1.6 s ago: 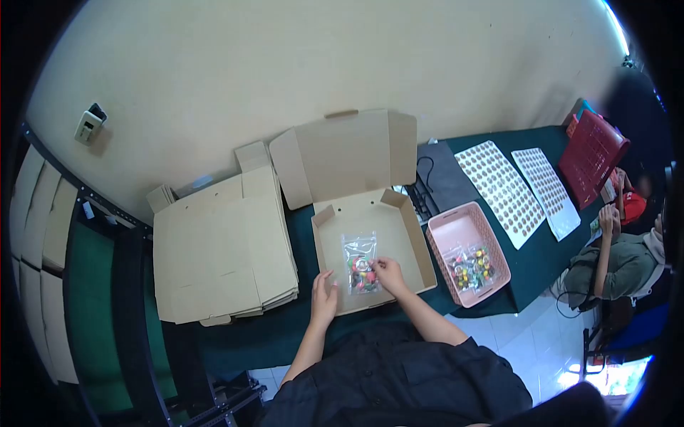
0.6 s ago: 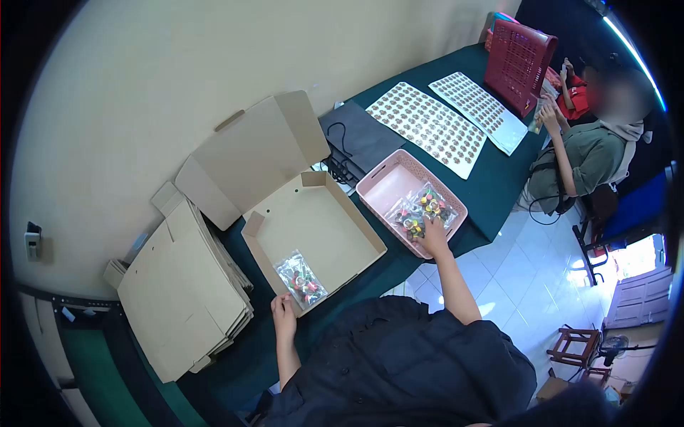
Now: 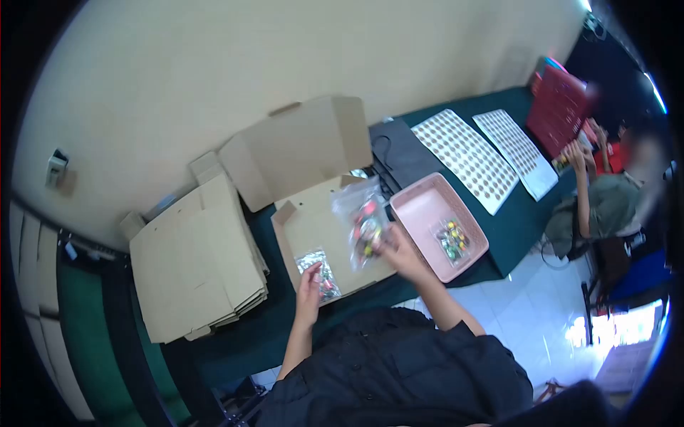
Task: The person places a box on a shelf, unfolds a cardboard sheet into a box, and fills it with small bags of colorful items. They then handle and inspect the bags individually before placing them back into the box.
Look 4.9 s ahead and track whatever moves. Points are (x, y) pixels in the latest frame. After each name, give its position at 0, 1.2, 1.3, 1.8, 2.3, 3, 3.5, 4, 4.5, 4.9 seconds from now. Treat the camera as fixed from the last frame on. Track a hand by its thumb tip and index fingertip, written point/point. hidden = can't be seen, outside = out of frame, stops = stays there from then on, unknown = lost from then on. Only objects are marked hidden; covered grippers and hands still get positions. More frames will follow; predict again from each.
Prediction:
clear zip bag of colorful candies: (362, 223) (316, 272) (317, 272) (319, 273) (325, 272) (325, 277) (324, 274) (326, 273) (331, 290) (331, 304)
left hand: (316, 276)/(319, 265) (316, 277)/(316, 267) (312, 277)/(313, 268) (317, 280)/(319, 274) (340, 289)/(325, 269) (318, 280)/(321, 270) (335, 287)/(323, 268) (318, 276)/(321, 266) (326, 280)/(317, 266) (319, 288)/(325, 283)
right hand: (375, 245)/(377, 232) (331, 273)/(324, 271) (330, 272)/(323, 269) (331, 270)/(322, 267) (328, 279)/(326, 273) (331, 277)/(322, 277) (333, 279)/(328, 282) (337, 272)/(329, 279) (335, 272)/(337, 276) (344, 277)/(341, 284)

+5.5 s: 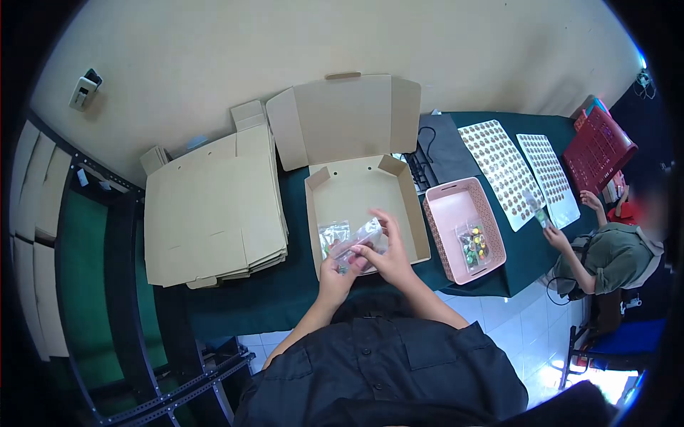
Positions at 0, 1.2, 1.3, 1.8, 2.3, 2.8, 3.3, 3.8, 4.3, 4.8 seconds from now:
clear zip bag of colorful candies: (360, 247) (375, 225) (378, 225) (356, 242) (356, 235) stops
clear zip bag of colorful candies: hidden (461, 251) (461, 251) (461, 251) (465, 245) (470, 228) (344, 235) (353, 250) (352, 252) (362, 250)
left hand: (362, 259)/(358, 241) (335, 243)/(330, 234) (345, 247)/(335, 238) (349, 256)/(340, 250) (342, 260)/(337, 250) (341, 263)/(342, 254) (343, 243)/(343, 231) (347, 252)/(351, 241) (336, 247)/(345, 240) (369, 266)/(358, 240)
right hand: (361, 242)/(371, 219) (385, 230)/(385, 230) (386, 235)/(390, 231) (363, 253)/(364, 245) (453, 242)/(460, 225) (466, 239)/(476, 225) (376, 244)/(374, 226) (362, 251)/(357, 246) (363, 245)/(353, 244) (364, 246)/(359, 243)

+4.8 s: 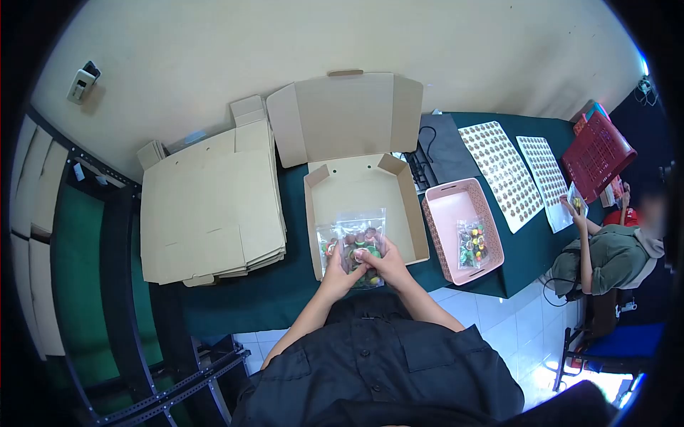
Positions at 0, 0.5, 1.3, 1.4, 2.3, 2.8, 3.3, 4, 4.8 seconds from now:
clear zip bag of colorful candies: (362, 250) (357, 253) (353, 256) (355, 262) (350, 254) (355, 256) (354, 255) (378, 246) (375, 244)
left hand: (369, 265)/(358, 239) (347, 250)/(347, 241) (347, 251)/(347, 238) (338, 248)/(344, 239) (341, 250)/(345, 247) (328, 255)/(341, 245) (357, 262)/(342, 233) (342, 253)/(338, 242) (338, 257)/(334, 243)
right hand: (364, 245)/(359, 242) (364, 248)/(357, 243) (359, 246)/(352, 240) (360, 244)/(351, 237) (351, 248)/(352, 243) (374, 239)/(364, 238) (366, 249)/(366, 232) (381, 238)/(385, 226) (461, 235)/(473, 222)

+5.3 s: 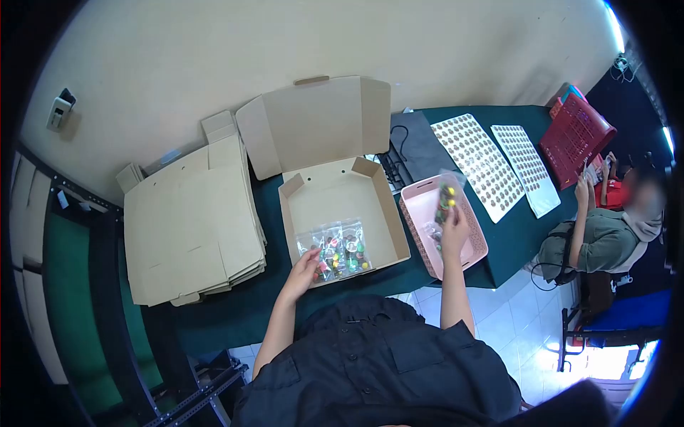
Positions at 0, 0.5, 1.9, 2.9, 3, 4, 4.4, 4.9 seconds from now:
clear zip bag of colorful candies: (447, 200) (307, 245) (320, 263) (332, 264) (334, 261) (309, 254) (314, 261) (323, 256)
left hand: (316, 259)/(319, 252) (311, 246)/(312, 236) (336, 275)/(324, 251) (342, 276)/(335, 258) (347, 281)/(331, 258) (284, 269)/(290, 244) (317, 262)/(314, 254) (300, 262)/(307, 252)
right hand: (450, 210)/(451, 205) (348, 241)/(344, 225) (327, 264)/(325, 256) (339, 254)/(335, 253) (342, 248)/(339, 248) (328, 246)/(319, 237) (322, 250)/(321, 242) (338, 241)/(325, 244)

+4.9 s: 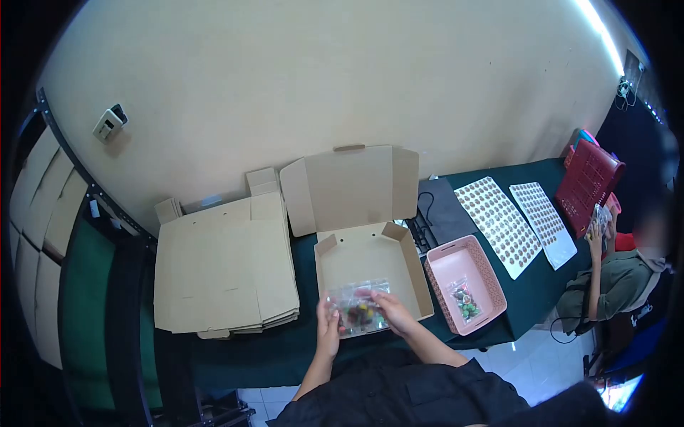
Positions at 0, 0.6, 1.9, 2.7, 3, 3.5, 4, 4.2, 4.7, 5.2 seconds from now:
clear zip bag of colorful candies: (357, 307) (345, 313) (377, 334) (399, 302) (393, 302) (393, 297) stops
clear zip bag of colorful candies: hidden hidden hidden (469, 298) (469, 298) (469, 298) (468, 295) (481, 270) (339, 303) (361, 312)
left hand: (333, 312)/(340, 305) (346, 314)/(346, 307) (350, 319)/(358, 315) (351, 316)/(349, 309) (353, 319)/(351, 314) (354, 322)/(352, 320) (353, 320)/(354, 316) (358, 314)/(360, 306) (339, 304)/(341, 297) (351, 310)/(357, 307)
right hand: (370, 296)/(357, 298) (352, 316)/(345, 309) (380, 324)/(371, 313) (402, 293)/(408, 286) (393, 299)/(399, 285) (423, 283)/(426, 268) (476, 296)/(482, 285) (476, 279)/(478, 275) (366, 307)/(369, 285) (371, 306)/(359, 306)

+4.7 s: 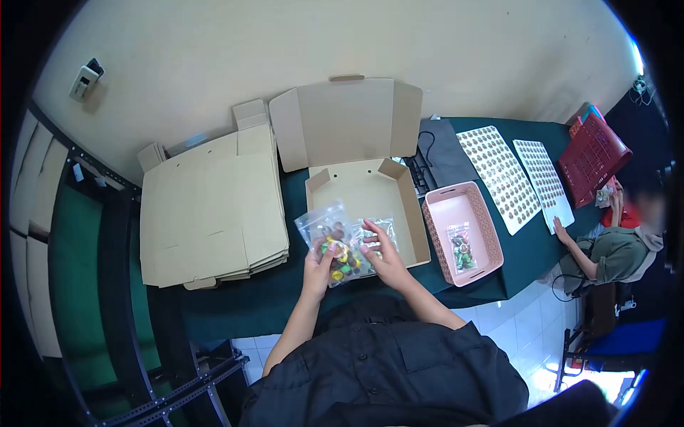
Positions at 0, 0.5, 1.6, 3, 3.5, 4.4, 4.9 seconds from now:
clear zip bag of colorful candies: (332, 244) (356, 256) (363, 258) (359, 277) (357, 250) (383, 232) (345, 257)
left hand: (332, 246)/(334, 237) (345, 253)/(351, 249) (370, 275)/(366, 261) (334, 246)/(342, 237) (367, 273)/(356, 241) (363, 283)/(349, 241) (338, 255)/(346, 249)
right hand: (362, 250)/(365, 225) (367, 249)/(353, 249) (365, 253)/(356, 250) (372, 248)/(354, 245) (360, 253)/(366, 224) (404, 232)/(388, 221) (353, 261)/(344, 248)

